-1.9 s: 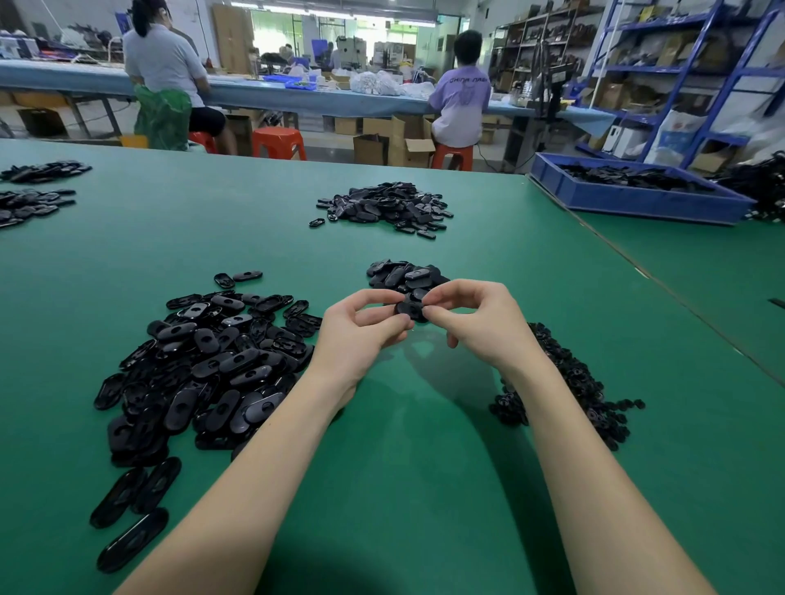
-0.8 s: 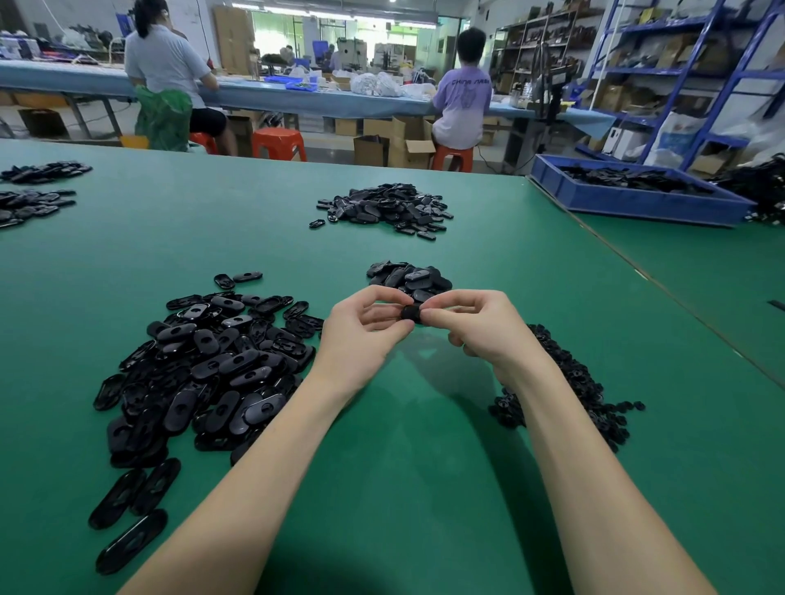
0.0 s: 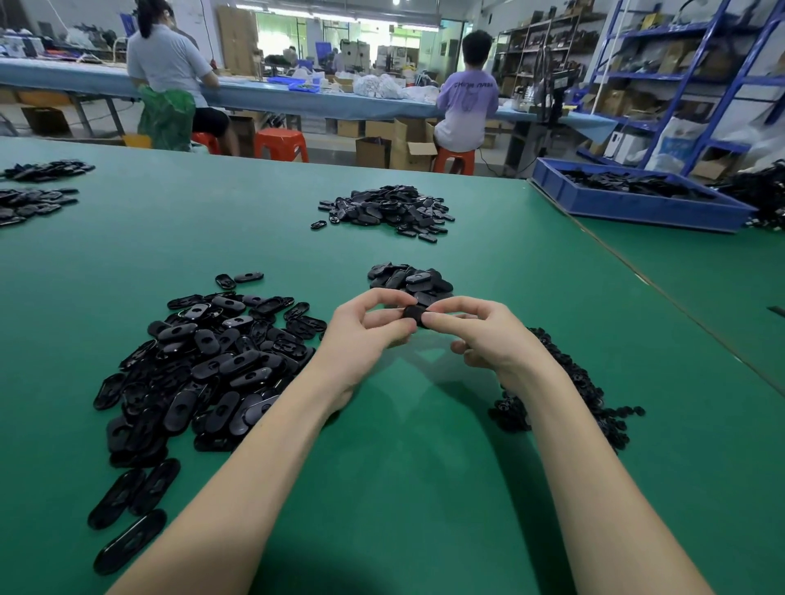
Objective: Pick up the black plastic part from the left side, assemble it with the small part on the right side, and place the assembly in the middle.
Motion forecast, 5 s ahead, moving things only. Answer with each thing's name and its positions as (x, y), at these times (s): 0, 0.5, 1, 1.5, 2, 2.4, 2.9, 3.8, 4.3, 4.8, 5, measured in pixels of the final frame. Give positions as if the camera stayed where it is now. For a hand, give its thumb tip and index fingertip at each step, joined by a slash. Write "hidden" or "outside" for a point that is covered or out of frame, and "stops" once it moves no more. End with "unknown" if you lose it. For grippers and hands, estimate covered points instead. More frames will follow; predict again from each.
black oval plastic part: (415, 315) (412, 328) (407, 327) (411, 322) (418, 257) (420, 274) hidden hidden hidden hidden hidden
black oval plastic part: hidden hidden hidden hidden hidden hidden hidden hidden (308, 385) (404, 333) (428, 334)
left hand: (414, 326)/(414, 306) (413, 334)/(408, 322) (412, 333)/(406, 321) (408, 335)/(409, 317) (423, 259)/(414, 258) (414, 265)/(409, 266) (406, 327)/(407, 331) (300, 398)/(302, 374) (321, 372)/(327, 364) (390, 326)/(396, 322) (416, 335)/(415, 329)
right hand: (422, 316)/(428, 315) (421, 333)/(429, 332) (417, 329)/(426, 330) (425, 318)/(430, 316) (415, 341)/(420, 352) (417, 342)/(423, 353) (411, 349)/(416, 357) (378, 358)/(382, 366) (378, 357)/(382, 365) (450, 328)/(448, 340) (481, 340)/(473, 346)

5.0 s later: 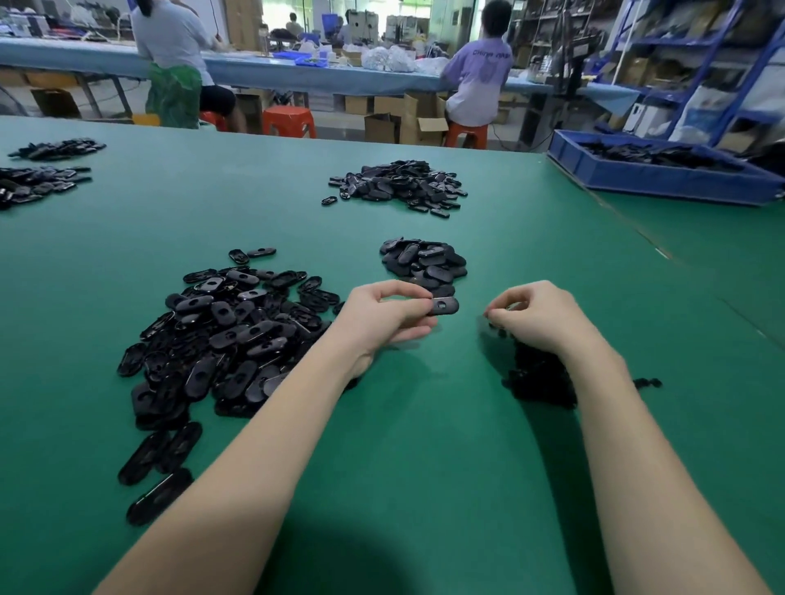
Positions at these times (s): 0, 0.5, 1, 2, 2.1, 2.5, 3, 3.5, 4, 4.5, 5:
black oval plastic part: (443, 305) (438, 300) (437, 300) (431, 303) (429, 301) (429, 302) (428, 308) (414, 288) (426, 247) hidden hidden
small black round insert: hidden (484, 315) (448, 297) hidden hidden hidden hidden hidden hidden hidden hidden
left hand: (430, 307)/(429, 301) (426, 312)/(430, 298) (431, 313)/(432, 295) (427, 312)/(432, 298) (429, 314)/(432, 301) (432, 312)/(430, 301) (430, 316)/(428, 307) (410, 297)/(408, 285) (429, 242)/(416, 242) (433, 276)/(425, 275) (333, 286)/(336, 293)
right hand: (496, 313)/(487, 318) (491, 310)/(486, 313) (451, 302)/(452, 295) (436, 306)/(445, 303) (433, 308)/(444, 303) (437, 309)/(445, 305) (428, 315)/(444, 310) (438, 286)/(437, 291) (454, 285)/(446, 293) (450, 288)/(443, 296) (404, 304)/(415, 311)

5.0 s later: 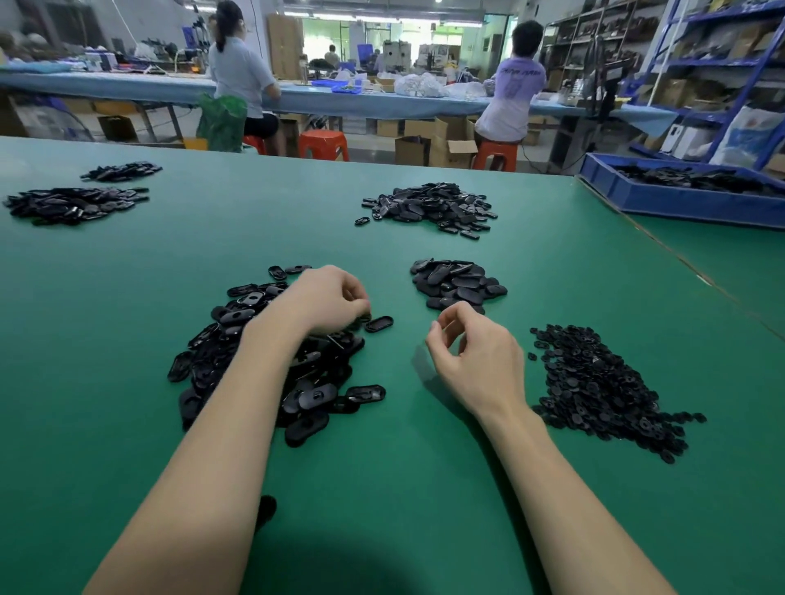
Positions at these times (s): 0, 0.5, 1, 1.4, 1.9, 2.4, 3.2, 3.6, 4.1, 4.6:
black oval plastic part: hidden (350, 345) (383, 308) (448, 321) (461, 330) (459, 321) (467, 317) (468, 315) (462, 318) (453, 318)
left hand: (365, 304)/(368, 311) (361, 333)/(336, 328) (389, 303)/(384, 311) (445, 319)/(446, 309) (450, 341)/(457, 321) (454, 331)/(455, 312) (465, 335)/(463, 310) (462, 325)/(461, 308) (457, 329)/(452, 312) (454, 330)/(458, 319)
right hand: (434, 325)/(445, 331) (434, 329)/(442, 332) (437, 323)/(444, 329) (516, 313)/(507, 323) (533, 357)/(532, 354) (474, 323)/(478, 323) (474, 322)/(478, 319) (469, 314)/(480, 310) (468, 323)/(472, 322) (462, 324)/(470, 324)

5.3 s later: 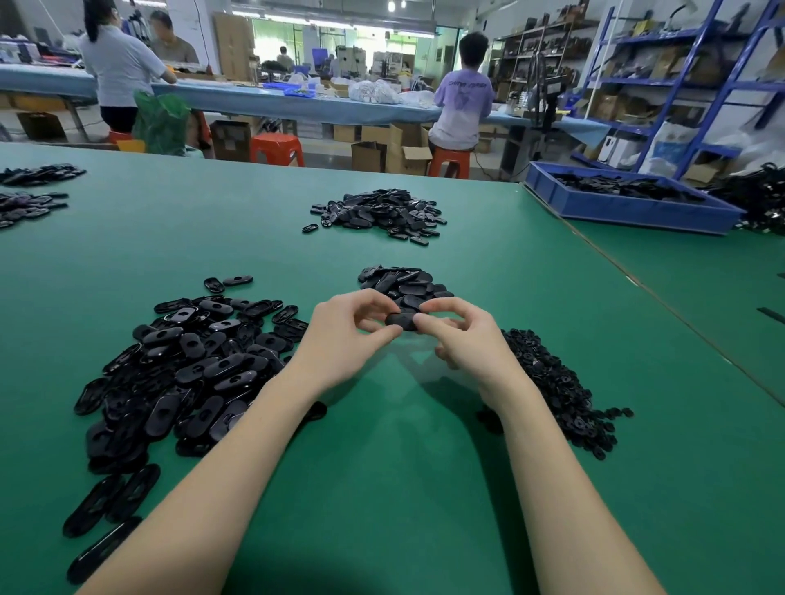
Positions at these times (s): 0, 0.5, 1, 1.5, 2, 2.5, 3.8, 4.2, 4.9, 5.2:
black oval plastic part: (402, 320) (409, 273) hidden hidden hidden hidden hidden hidden hidden hidden
black oval plastic part: hidden hidden hidden hidden (281, 345) (283, 346) (419, 342) (417, 342) (403, 324) (408, 328)
small black round insert: hidden hidden hidden hidden hidden hidden (477, 336) (477, 336) (427, 331) (424, 330)
left hand: (399, 329)/(397, 315) (411, 262)/(399, 268) (373, 294)/(375, 297) (255, 318)/(260, 325) (275, 339)/(260, 337) (282, 343)/(277, 337) (406, 352)/(411, 339) (404, 355)/(413, 338) (405, 335)/(398, 330) (409, 343)/(407, 318)
right hand: (416, 315)/(420, 309) (434, 302)/(431, 307) (406, 321)/(404, 327) (354, 351)/(356, 358) (336, 362)/(339, 368) (338, 363)/(339, 368) (485, 350)/(479, 342) (483, 338)/(477, 340) (431, 330)/(419, 328) (428, 334)/(424, 331)

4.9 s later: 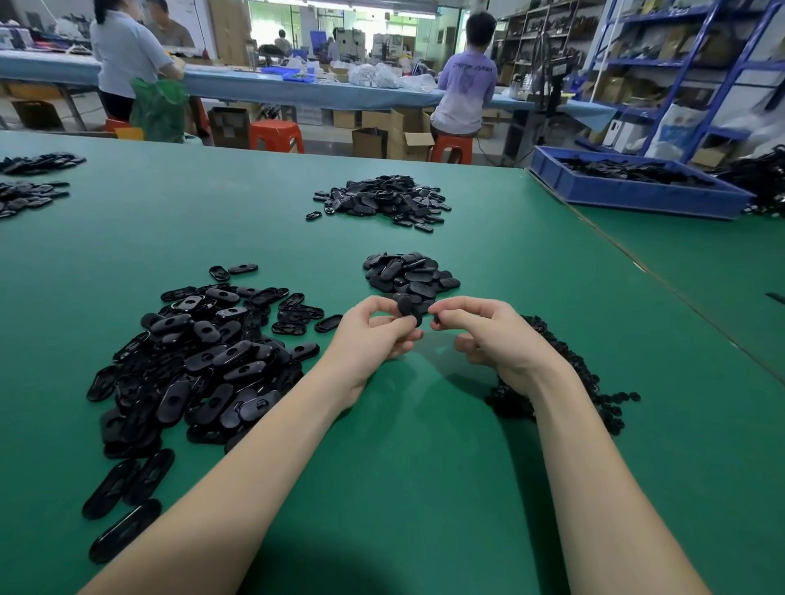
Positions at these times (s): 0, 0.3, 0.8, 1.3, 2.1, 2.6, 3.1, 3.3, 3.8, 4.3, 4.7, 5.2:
black oval plastic part: (411, 310) (416, 314) (416, 311) (411, 311) (407, 313) (405, 318) (407, 324) (406, 315) (412, 258) (416, 257) hidden hidden
left hand: (412, 321)/(406, 316) (417, 329)/(415, 305) (420, 328)/(418, 306) (418, 325)/(413, 305) (410, 324)/(405, 309) (409, 330)/(404, 315) (407, 336)/(404, 323) (410, 327)/(408, 312) (416, 259)/(406, 255) (415, 244)/(399, 247) (364, 302)/(362, 312) (326, 327)/(324, 336)
right hand: (439, 316)/(428, 315) (436, 321)/(432, 318) (428, 315)/(428, 313) (422, 310)/(422, 309) (418, 319)/(424, 318) (414, 325)/(423, 323) (412, 333)/(427, 331) (414, 320)/(426, 320) (427, 301)/(424, 312) (424, 305)/(422, 316) (402, 315)/(398, 323) (322, 402)/(322, 380)

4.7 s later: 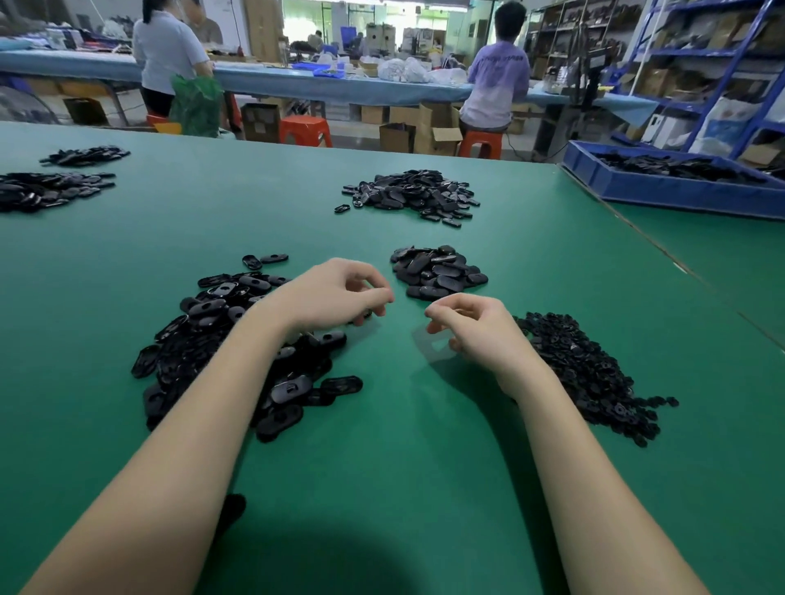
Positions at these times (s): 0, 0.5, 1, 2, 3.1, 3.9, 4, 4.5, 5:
black oval plastic part: (341, 385) (341, 385) (408, 330) (458, 316) (446, 316) (456, 308) stops
small black round insert: hidden hidden hidden (518, 395) (490, 333) (471, 309) (469, 307) hidden hidden
left hand: (392, 293)/(390, 304) (354, 317)/(352, 326) (396, 315)/(400, 319) (459, 323)/(458, 322) (447, 326)/(445, 299) (457, 318)/(446, 300) (457, 318)/(447, 299) (461, 319)/(455, 298) (454, 314)/(450, 291)
right hand: (429, 307)/(426, 316) (349, 389)/(349, 368) (413, 344)/(413, 333) (519, 393)/(514, 378) (491, 337)/(495, 334) (473, 314)/(475, 307) (470, 312)/(472, 307) (463, 312)/(470, 309) (457, 301)/(469, 298)

